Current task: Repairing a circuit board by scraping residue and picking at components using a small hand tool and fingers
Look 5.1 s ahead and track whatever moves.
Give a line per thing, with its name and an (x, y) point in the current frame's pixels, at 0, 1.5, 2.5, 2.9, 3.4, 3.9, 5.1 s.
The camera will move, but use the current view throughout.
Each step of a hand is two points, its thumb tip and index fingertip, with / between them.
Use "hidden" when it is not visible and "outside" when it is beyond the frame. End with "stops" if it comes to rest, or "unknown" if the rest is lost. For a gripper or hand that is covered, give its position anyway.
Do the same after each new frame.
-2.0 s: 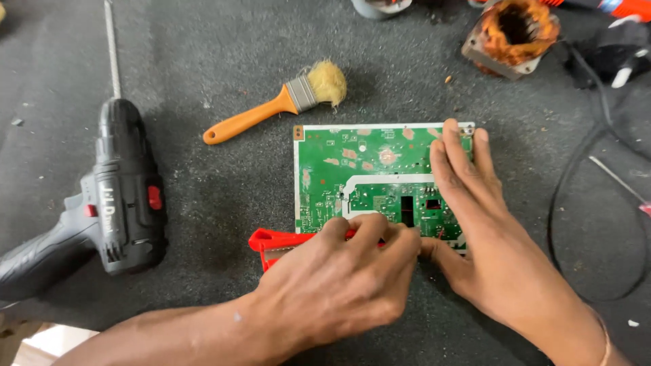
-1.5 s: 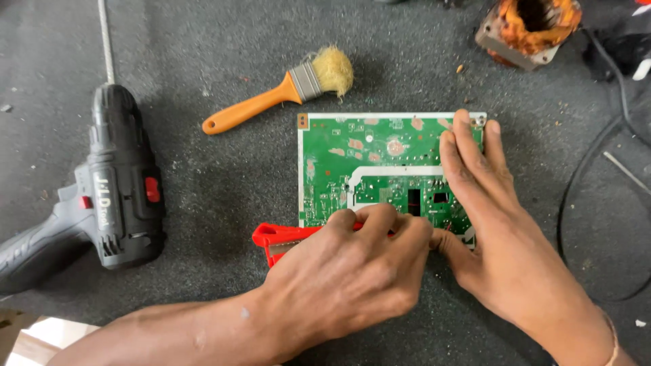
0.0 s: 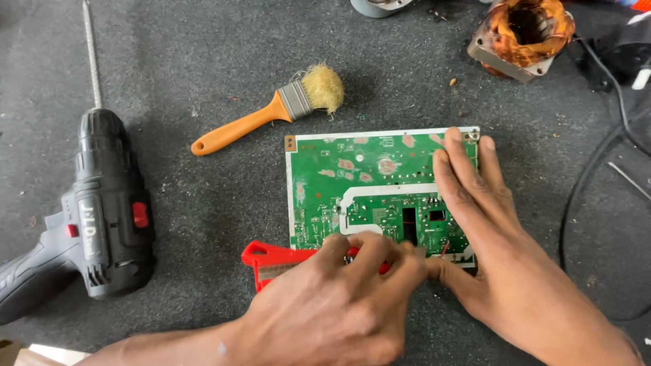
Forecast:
green circuit board: (384, 200) (385, 200) (386, 206) (382, 206) (382, 206) (382, 206) (383, 213)
red utility knife: (331, 258) (329, 260) (328, 198) (344, 240) (389, 255) (346, 251) (299, 172)
left hand: (401, 297)/(401, 263) (396, 284)/(399, 263) (380, 205)/(379, 167) (408, 247)/(410, 223) (424, 258)/(448, 210) (379, 267)/(382, 253) (332, 158)/(325, 158)
right hand: (434, 260)/(437, 154) (435, 251)/(435, 154) (421, 267)/(433, 152) (458, 255)/(451, 198) (480, 228)/(474, 237) (491, 190)/(481, 186) (499, 179)/(500, 142)

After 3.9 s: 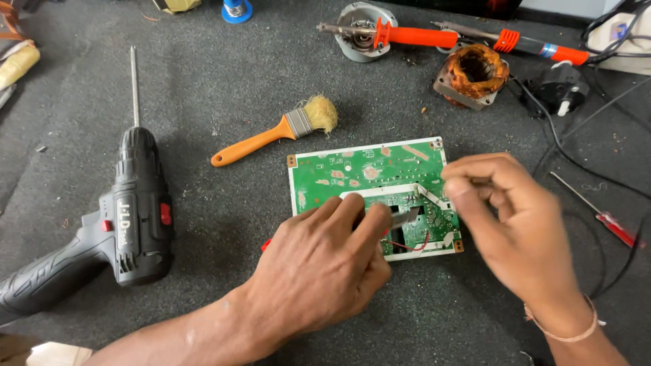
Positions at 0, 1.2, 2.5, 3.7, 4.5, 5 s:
green circuit board: (372, 201) (373, 207) (374, 209) (406, 170) stops
red utility knife: (344, 233) (306, 173) (304, 185) (351, 213) (346, 220) (346, 217)
left hand: (370, 246)/(372, 232) (332, 160)/(326, 162) (326, 181)/(351, 148) (385, 227)/(402, 199) (385, 236)/(395, 201) (381, 230)/(396, 200)
right hand: (454, 184)/(447, 183) (462, 181)/(462, 153) (447, 177)/(438, 154) (434, 205)/(458, 131) (414, 231)/(455, 130) (409, 233)/(454, 131)

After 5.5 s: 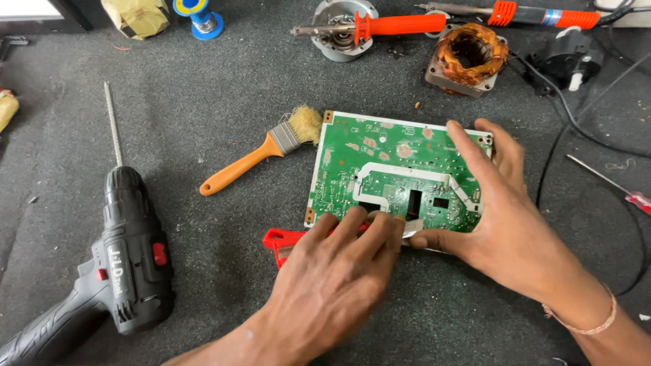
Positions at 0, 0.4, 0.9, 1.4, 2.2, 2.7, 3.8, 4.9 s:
red utility knife: (344, 239) (345, 237) (346, 234) (344, 239) (343, 246) (314, 202) (299, 203) (300, 200)
left hand: (382, 251)/(394, 219) (383, 250)/(395, 214) (384, 249)/(395, 213) (384, 253)/(394, 216) (386, 256)/(394, 219) (341, 201)/(343, 167) (324, 179)/(314, 143) (328, 182)/(314, 143)
right hand: (413, 242)/(453, 124) (412, 238)/(452, 126) (412, 236)/(454, 125) (414, 238)/(451, 124) (412, 238)/(449, 124) (436, 205)/(451, 124) (429, 203)/(455, 125) (429, 205)/(454, 129)

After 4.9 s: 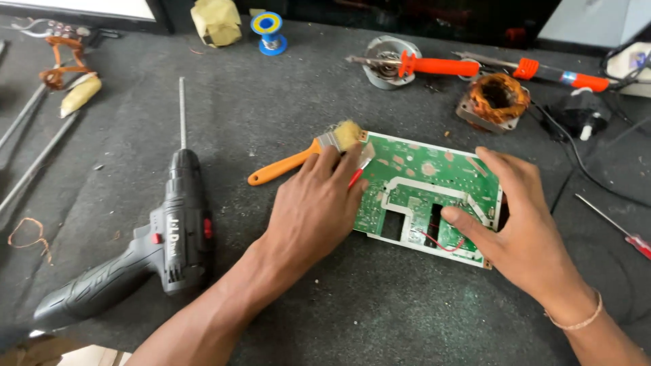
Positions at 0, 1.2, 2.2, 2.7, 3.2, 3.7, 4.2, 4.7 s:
green circuit board: (425, 196) (439, 201) (447, 200) stops
red utility knife: (338, 195) (347, 216) (376, 188) (402, 227) (409, 230) (403, 235) (406, 234) (408, 237)
left hand: (365, 183)/(357, 148) (377, 214)/(381, 208) (377, 195)/(398, 166) (403, 235)/(415, 217) (413, 239)/(396, 239) (400, 248)/(396, 240) stops
right hand: (452, 214)/(479, 153) (499, 188)/(512, 156) (399, 270)/(405, 234) (388, 269)/(408, 223) (384, 270)/(419, 220) stops

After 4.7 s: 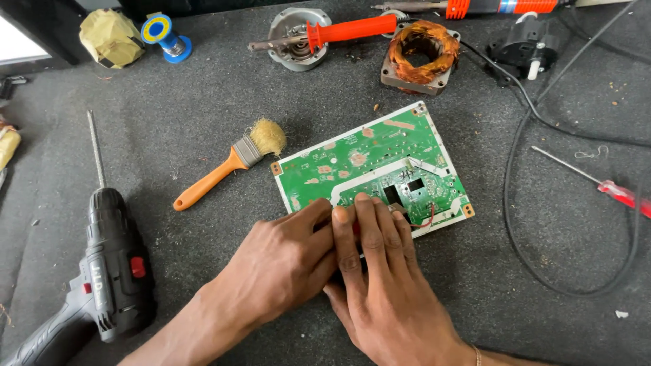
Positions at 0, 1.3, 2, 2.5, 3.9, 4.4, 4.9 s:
right hand: (322, 276)/(340, 214) (326, 273)/(347, 210) (327, 273)/(346, 212) (328, 270)/(347, 208) (330, 272)/(354, 208) stops

